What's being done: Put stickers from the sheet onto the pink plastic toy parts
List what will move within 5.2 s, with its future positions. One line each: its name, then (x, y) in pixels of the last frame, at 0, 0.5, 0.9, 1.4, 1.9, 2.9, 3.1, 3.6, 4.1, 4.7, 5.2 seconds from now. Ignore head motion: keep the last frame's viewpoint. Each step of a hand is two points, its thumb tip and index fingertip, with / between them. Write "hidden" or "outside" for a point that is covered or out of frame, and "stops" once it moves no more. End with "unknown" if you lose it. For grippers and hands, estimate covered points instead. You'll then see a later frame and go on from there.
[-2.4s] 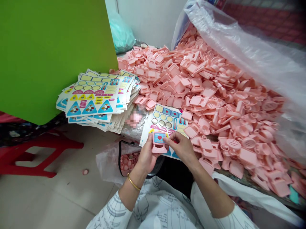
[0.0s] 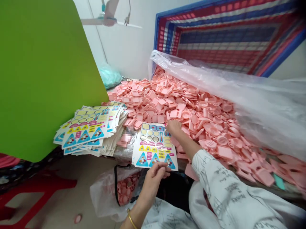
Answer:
pink rectangular toy part: hidden hidden hidden (155, 144) (148, 136) (148, 137) (148, 137) (148, 137) (148, 136) (154, 149) (154, 151)
blue heart sticker: (153, 127) (153, 127) (153, 127) (153, 127) (153, 127) (153, 127) (153, 127) (153, 128) (157, 125) (152, 144) (153, 145)
small red picking tool: hidden hidden hidden hidden hidden hidden hidden hidden (162, 123) (168, 144) (168, 147)
left hand: (167, 167)/(169, 166) (142, 128)/(141, 130) (137, 128)/(137, 126) (142, 139)/(148, 140) (150, 134)/(150, 133) (149, 134)/(149, 133) (149, 134)/(149, 133) (150, 134)/(149, 133) (148, 131)/(150, 131) (143, 139)/(156, 140) (144, 141)/(156, 141)
right hand: (166, 127)/(167, 126) (173, 138)/(169, 129) (171, 129)/(171, 129) (159, 138)/(159, 140) (159, 127)/(159, 127) (160, 127)/(160, 129) (160, 128)/(160, 129) (156, 128)/(160, 129) (159, 124)/(166, 129) (158, 142)/(165, 148) (158, 145)/(165, 150)

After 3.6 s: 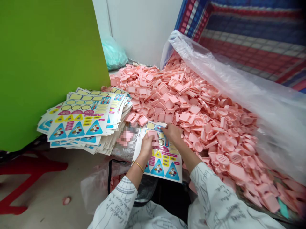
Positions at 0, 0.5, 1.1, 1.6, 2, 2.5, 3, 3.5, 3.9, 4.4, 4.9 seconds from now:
pink rectangular toy part: (153, 138) (156, 140) (163, 160) (163, 162) (163, 164) outside hidden hidden hidden hidden hidden
pink rectangular toy part: hidden hidden hidden hidden hidden (194, 159) (184, 145) (173, 144) (163, 138) stops
blue heart sticker: (159, 128) (172, 132) (164, 156) (164, 157) (165, 160) outside hidden hidden hidden hidden hidden
small red picking tool: hidden (175, 128) (181, 157) (180, 159) (179, 161) (210, 158) (194, 144) (182, 133) (175, 126) (175, 126) hidden
left hand: (156, 136)/(155, 134) (156, 134)/(158, 134) (151, 146)/(166, 149) (152, 147)/(166, 149) (166, 156)/(165, 152) outside outside/(226, 221) (178, 149)/(175, 143) (167, 137)/(165, 135) (165, 138)/(164, 135) (165, 139)/(165, 135)
right hand: (162, 128)/(166, 130) (173, 129)/(179, 136) (169, 153)/(176, 160) (168, 155)/(175, 161) (168, 158)/(172, 161) (208, 161)/(205, 155) (187, 150)/(186, 148) (181, 137)/(176, 141) (176, 129)/(176, 129) (175, 130)/(173, 131) (173, 121)/(177, 125)

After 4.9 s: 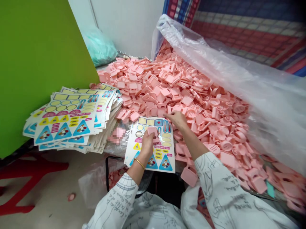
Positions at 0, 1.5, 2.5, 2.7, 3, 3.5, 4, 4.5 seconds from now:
pink rectangular toy part: (153, 134) (154, 135) (159, 155) (159, 155) (160, 157) (161, 160) (161, 167) outside
blue heart sticker: (159, 123) (167, 104) (159, 148) (159, 149) (160, 150) (161, 154) (160, 161) hidden
small red picking tool: hidden hidden (176, 152) (177, 153) (177, 154) (177, 158) (177, 163) (236, 178)
left hand: (156, 134)/(156, 130) (158, 133)/(157, 131) (146, 141)/(161, 143) (147, 141)/(162, 143) (148, 142)/(162, 145) (159, 149)/(162, 147) (165, 158)/(161, 154) outside
right hand: (164, 115)/(169, 119) (170, 109)/(174, 115) (165, 150)/(170, 155) (165, 151)/(170, 156) (166, 152)/(170, 157) (166, 157)/(172, 160) (176, 163)/(178, 163) (230, 179)/(225, 173)

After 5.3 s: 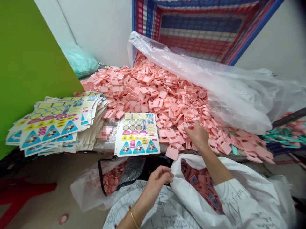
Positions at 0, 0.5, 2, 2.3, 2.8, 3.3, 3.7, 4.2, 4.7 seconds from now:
pink round toy part: (189, 126) (161, 133) (122, 137) (122, 137) (122, 138) (124, 149) (125, 151) (125, 152) (125, 154)
round pale yellow sticker: hidden hidden (133, 130) (132, 130) (127, 121) (126, 149) (126, 151) (126, 152) (125, 154)
left hand: (171, 173)/(171, 172) (145, 149)/(145, 144) (124, 136)/(122, 137) (125, 135)/(124, 135) (125, 136)/(124, 136) (116, 143)/(123, 142) (118, 145)/(125, 144) (119, 145)/(127, 145) (128, 149)/(129, 149)
right hand: (186, 127)/(191, 122) (164, 131)/(160, 129) (133, 129)/(133, 129) (131, 129)/(132, 130) (128, 121)/(135, 124) (129, 145)/(136, 146) (128, 146)/(135, 147) (128, 147)/(135, 148) (127, 151)/(134, 150)

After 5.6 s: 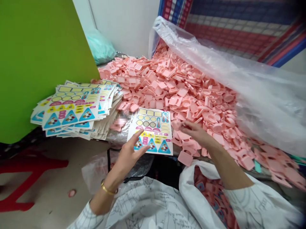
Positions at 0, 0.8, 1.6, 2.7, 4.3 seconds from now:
pink round toy part: (178, 125) (142, 132) (142, 132) (142, 136) hidden
round pale yellow sticker: hidden hidden (151, 125) (143, 136) hidden
left hand: (148, 149)/(144, 134) (145, 130)/(142, 130) (144, 130)/(142, 130) (135, 127)/(144, 129) (128, 156)/(125, 155)
right hand: (179, 130)/(179, 132) (153, 123)/(152, 124) (152, 124)/(152, 126) (146, 133)/(151, 133) (215, 107)/(213, 109)

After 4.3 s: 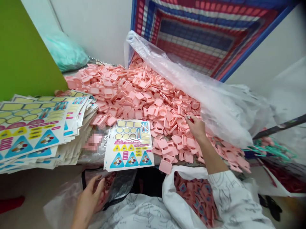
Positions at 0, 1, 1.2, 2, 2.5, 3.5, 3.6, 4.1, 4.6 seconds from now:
pink round toy part: hidden hidden hidden (131, 185) (123, 176) (125, 151) (125, 151) (125, 151) (125, 161)
round pale yellow sticker: hidden hidden hidden (133, 139) (133, 139) (133, 139) (133, 139) (131, 129) (125, 161)
small red picking tool: (190, 118) hidden hidden (138, 154) hidden hidden hidden hidden (139, 153)
left hand: (106, 180)/(103, 178) (137, 185)/(140, 184) (136, 185)/(139, 184) (130, 180)/(129, 179) (126, 172)/(126, 167) (128, 149)/(124, 149) (128, 149)/(125, 149) (129, 149)/(127, 149) (115, 153)/(128, 153)
right hand: (185, 117)/(184, 119) (163, 109)/(163, 108) unknown

